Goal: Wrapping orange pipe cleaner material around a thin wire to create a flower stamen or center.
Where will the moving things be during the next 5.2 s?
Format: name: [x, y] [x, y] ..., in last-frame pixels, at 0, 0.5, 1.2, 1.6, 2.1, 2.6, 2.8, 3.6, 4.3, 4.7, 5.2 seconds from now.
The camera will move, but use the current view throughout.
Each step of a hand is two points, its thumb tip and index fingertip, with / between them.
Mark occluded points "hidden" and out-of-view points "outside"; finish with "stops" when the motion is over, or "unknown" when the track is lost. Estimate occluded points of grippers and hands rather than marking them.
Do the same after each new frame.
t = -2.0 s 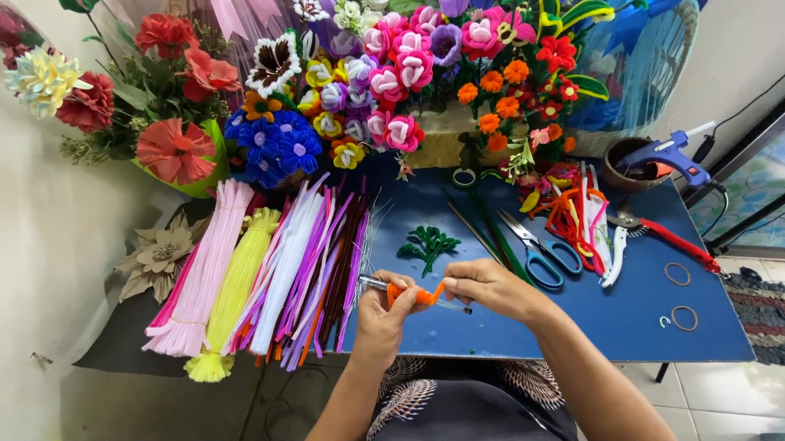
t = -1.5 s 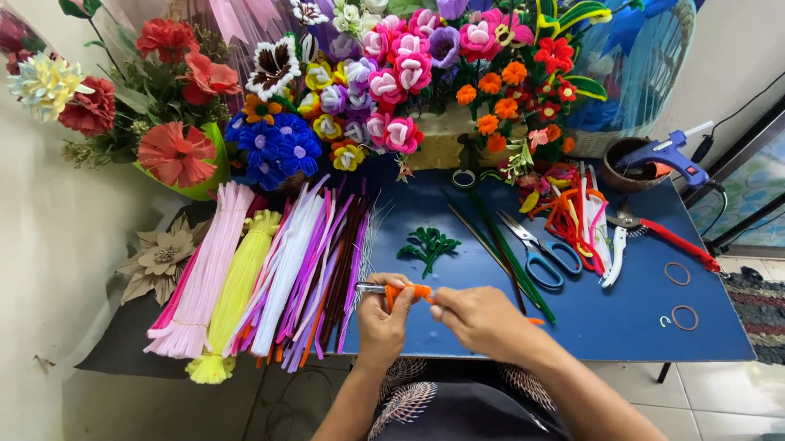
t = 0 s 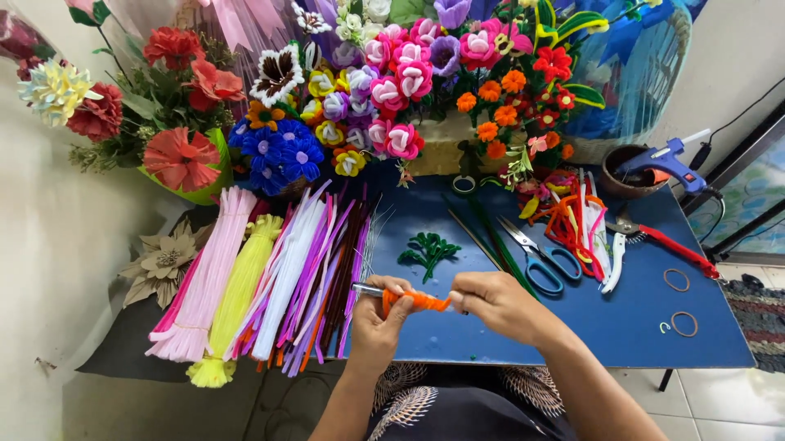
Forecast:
orange pipe cleaner: [420, 300] [419, 303] [419, 299] [429, 306] [434, 315] [424, 287] [419, 283] [424, 278] [432, 291] [438, 281] [440, 283]
clear ballpoint pen: [411, 299] [412, 300] [420, 299] [431, 305] [441, 317] [425, 286] [420, 282] [421, 280] [431, 283] [439, 294] [438, 292]
left hand: [409, 298]/[402, 293] [410, 300]/[405, 295] [397, 294]/[418, 295] [419, 298]/[433, 302] [423, 311]/[436, 306] [407, 293]/[411, 283] [406, 291]/[408, 282] [420, 292]/[416, 281] [435, 277]/[440, 276] [435, 264]/[451, 266] [438, 298]/[443, 269]
right hand: [450, 294]/[463, 312] [444, 297]/[455, 321] [429, 297]/[439, 312] [433, 303]/[444, 317] [442, 312]/[450, 324] [430, 294]/[426, 299] [422, 300]/[423, 304] [419, 291]/[410, 291] [444, 280]/[439, 290] [456, 282]/[444, 284] [453, 286]/[451, 289]

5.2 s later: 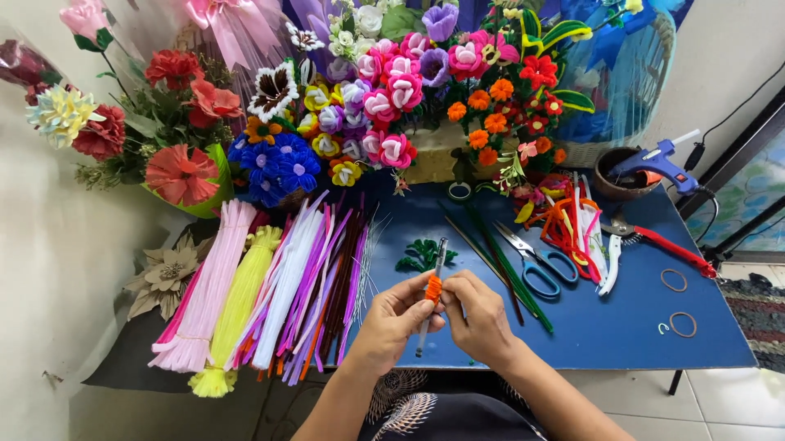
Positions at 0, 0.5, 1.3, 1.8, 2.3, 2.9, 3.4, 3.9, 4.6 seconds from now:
orange pipe cleaner: [433, 289] [437, 292] [438, 292] [446, 288] [447, 314] [499, 275] [476, 283] [472, 280] [464, 286]
clear ballpoint pen: [430, 298] [440, 288] [436, 293] [445, 290] [438, 262] [457, 286] [458, 294] stops
left hand: [432, 304]/[436, 275] [434, 301]/[428, 283] [454, 260]/[458, 260] [461, 259]/[465, 259] [436, 237]/[439, 235] [462, 252]/[459, 241] [489, 303]/[473, 266] [463, 294]/[445, 279] [457, 292]/[454, 285]
right hand: [445, 291]/[444, 294] [443, 292]/[434, 299] [439, 277]/[435, 288] [449, 271]/[444, 286] [443, 297]/[437, 315] [504, 259]/[487, 270] [482, 267]/[461, 274] [486, 272]/[477, 271] [482, 272]/[472, 276]

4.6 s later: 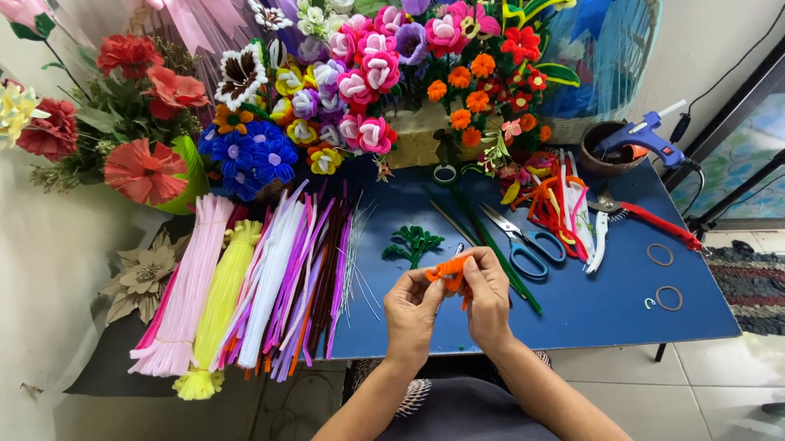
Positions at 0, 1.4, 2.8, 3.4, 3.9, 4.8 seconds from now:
orange pipe cleaner: [450, 273] [440, 285] [417, 263] stops
left hand: [444, 280]/[441, 273] [437, 282]/[439, 271] [402, 265]/[406, 261] stops
right hand: [468, 259]/[458, 263] [445, 258]/[439, 269] [447, 270]/[438, 268] [449, 259]/[449, 250] [439, 260]/[436, 264] [444, 258]/[437, 262]

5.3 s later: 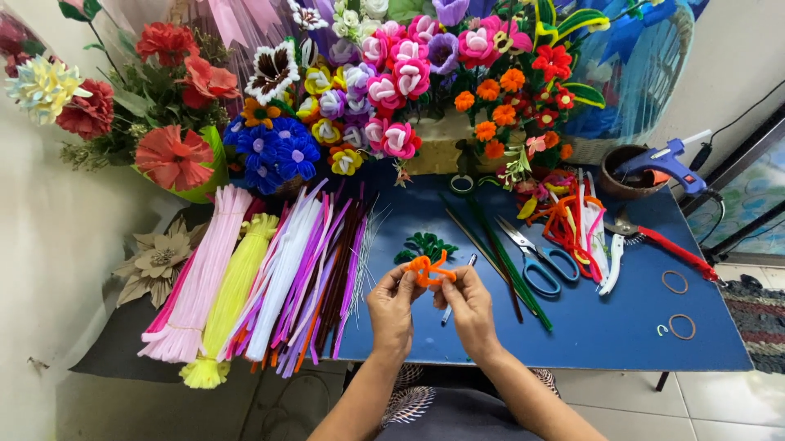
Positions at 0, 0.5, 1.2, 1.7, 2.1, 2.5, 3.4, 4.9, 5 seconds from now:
orange pipe cleaner: [426, 271] [436, 277] [438, 279] [443, 283] [446, 282] [447, 283] [443, 286] stops
left hand: [413, 269]/[415, 263] [419, 273]/[419, 266] [421, 280]/[422, 271] [428, 284]/[428, 275] [431, 284]/[433, 275] [431, 285]/[433, 276] [427, 286]/[432, 279] [422, 288]/[426, 281] [422, 288]/[426, 281]
right hand: [444, 279]/[437, 285] [447, 284]/[442, 300] [460, 290]/[460, 296] [445, 293]/[446, 300] [447, 292]/[441, 295] [447, 293]/[440, 288] [443, 296]/[435, 287] [440, 301]/[435, 296] [441, 301]/[435, 297]

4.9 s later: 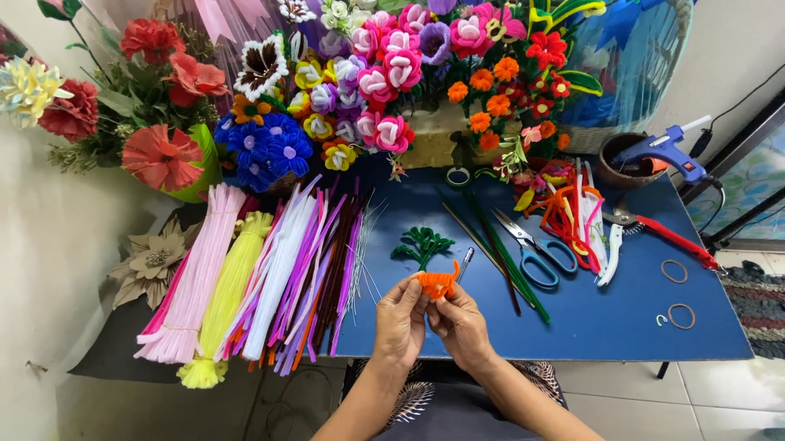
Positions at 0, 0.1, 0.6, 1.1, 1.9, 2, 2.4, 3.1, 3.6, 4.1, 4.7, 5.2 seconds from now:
orange pipe cleaner: [437, 283] [438, 284] [441, 283] [441, 283] [434, 285] [422, 283] [436, 305] [439, 302] [436, 306] [436, 304] [434, 295] [436, 318]
left hand: [418, 283]/[422, 276] [418, 283]/[422, 275] [424, 284]/[428, 278] [427, 285]/[430, 279] [417, 281]/[421, 277] [409, 279]/[412, 275] [437, 296]/[437, 290] [426, 290]/[429, 287] [428, 295]/[432, 295] [432, 297]/[433, 295] [426, 286]/[431, 286] [434, 302]/[439, 308]
right hand: [437, 295]/[431, 291] [437, 295]/[431, 291] [439, 291]/[434, 289] [434, 289]/[434, 293] [431, 298]/[426, 305] [455, 295]/[450, 296] [436, 283]/[442, 290] [437, 280]/[439, 288] [435, 261]/[444, 280] [447, 238]/[455, 255] [455, 259]/[426, 260] [459, 286]/[455, 302]

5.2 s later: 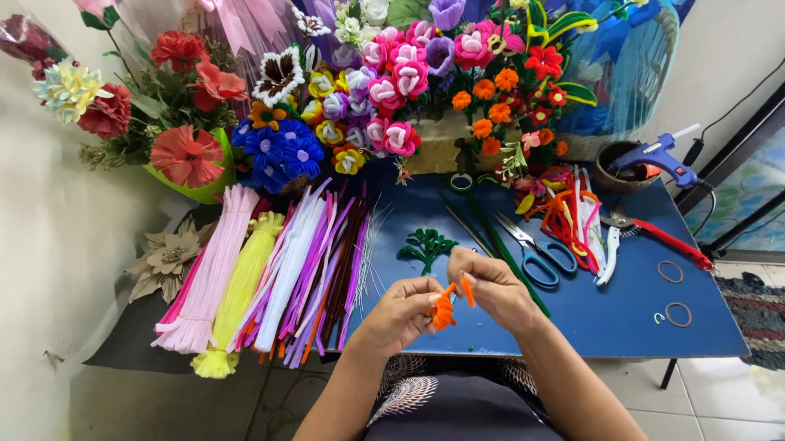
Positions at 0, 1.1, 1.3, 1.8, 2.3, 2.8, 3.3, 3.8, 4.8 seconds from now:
orange pipe cleaner: [443, 309] [441, 285] [432, 290] [422, 287] [418, 286] [423, 287] [423, 288] [430, 290] [431, 287]
left hand: [440, 295]/[446, 301] [435, 297]/[441, 280] [440, 297]/[439, 283] [423, 292]/[428, 279] [422, 290]/[426, 277] [430, 293]/[429, 274] [431, 293]/[433, 273] [434, 303]/[425, 292] [422, 295]/[421, 282]
right hand: [465, 277]/[461, 293] [455, 259]/[452, 270] [454, 264]/[450, 274] [445, 275]/[451, 286] [437, 281]/[441, 289] [444, 281]/[447, 287] [440, 284]/[440, 290] [448, 291]/[447, 291] [450, 289]/[446, 288]

